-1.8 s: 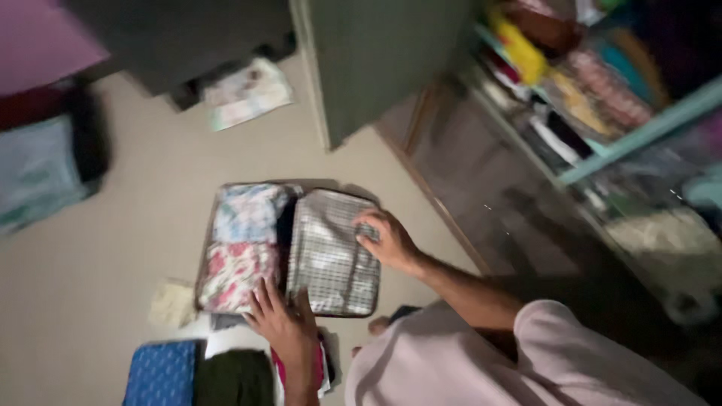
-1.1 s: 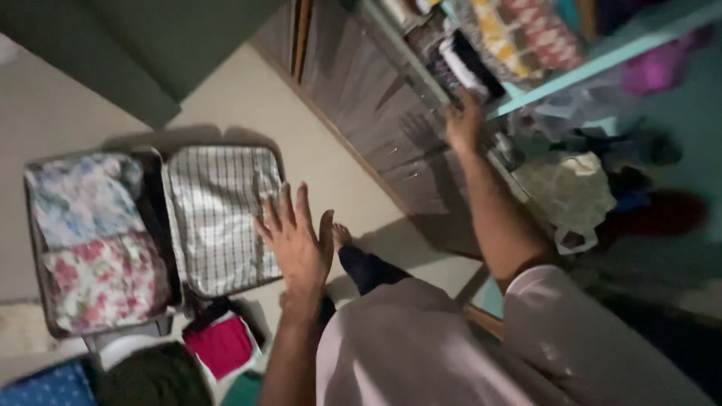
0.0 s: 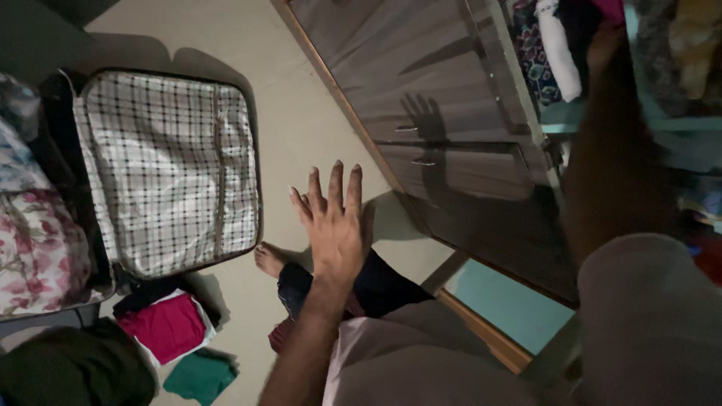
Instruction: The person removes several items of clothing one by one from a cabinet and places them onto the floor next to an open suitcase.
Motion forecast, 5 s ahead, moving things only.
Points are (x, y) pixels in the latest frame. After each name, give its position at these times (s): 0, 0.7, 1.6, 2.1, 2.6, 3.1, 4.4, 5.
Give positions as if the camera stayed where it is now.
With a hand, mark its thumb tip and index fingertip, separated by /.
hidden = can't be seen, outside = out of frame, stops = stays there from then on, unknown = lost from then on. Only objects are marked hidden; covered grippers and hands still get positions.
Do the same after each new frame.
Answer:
mustard yellow folded garment: hidden hidden (558, 53) (374, 164) (141, 251) outside (187, 399) (193, 371)
left hand: (369, 206)/(355, 169) (380, 195)/(367, 158) (419, 179)/(411, 159) (265, 190)/(342, 152) outside outside outside outside
right hand: (612, 15)/(624, 17) (608, 22)/(623, 22) (542, 119)/(575, 88) (453, 243)/(421, 244) outside outside outside outside

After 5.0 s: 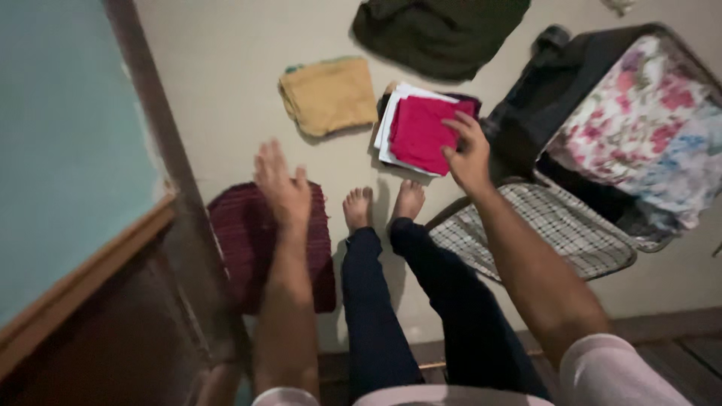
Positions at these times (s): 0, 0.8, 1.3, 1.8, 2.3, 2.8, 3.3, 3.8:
right hand: (448, 151)/(445, 123) outside outside outside outside outside outside outside

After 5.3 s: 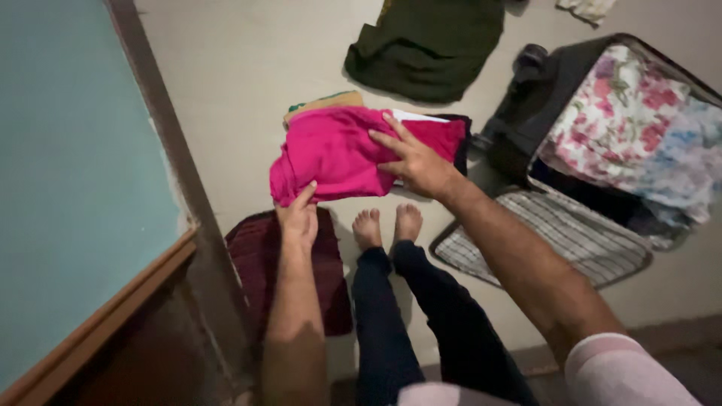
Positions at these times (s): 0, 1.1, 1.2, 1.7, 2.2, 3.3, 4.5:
bright pink folded garment: (336, 152) (325, 138) stops
left hand: (316, 187)/(297, 169) (468, 361)/(422, 289) outside/(465, 404) unknown
right hand: (397, 175)/(379, 166) (516, 355)/(580, 261) outside unknown

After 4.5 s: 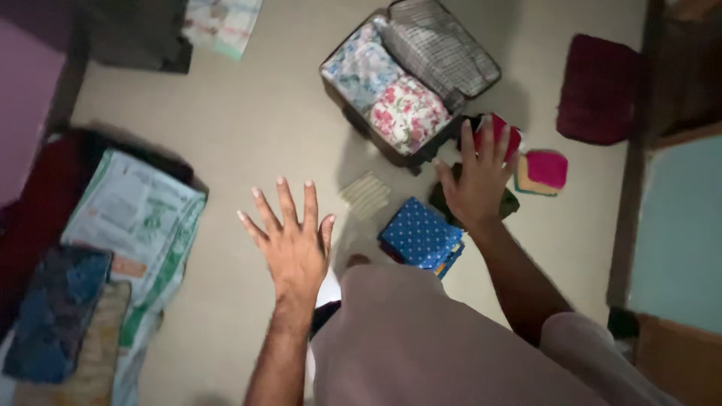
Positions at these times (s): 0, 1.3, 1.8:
left hand: (332, 216)/(308, 183) (368, 210)/(392, 177) (404, 205)/(426, 177)
right hand: (437, 163)/(470, 124) (449, 324)/(499, 349) (462, 320)/(503, 344)

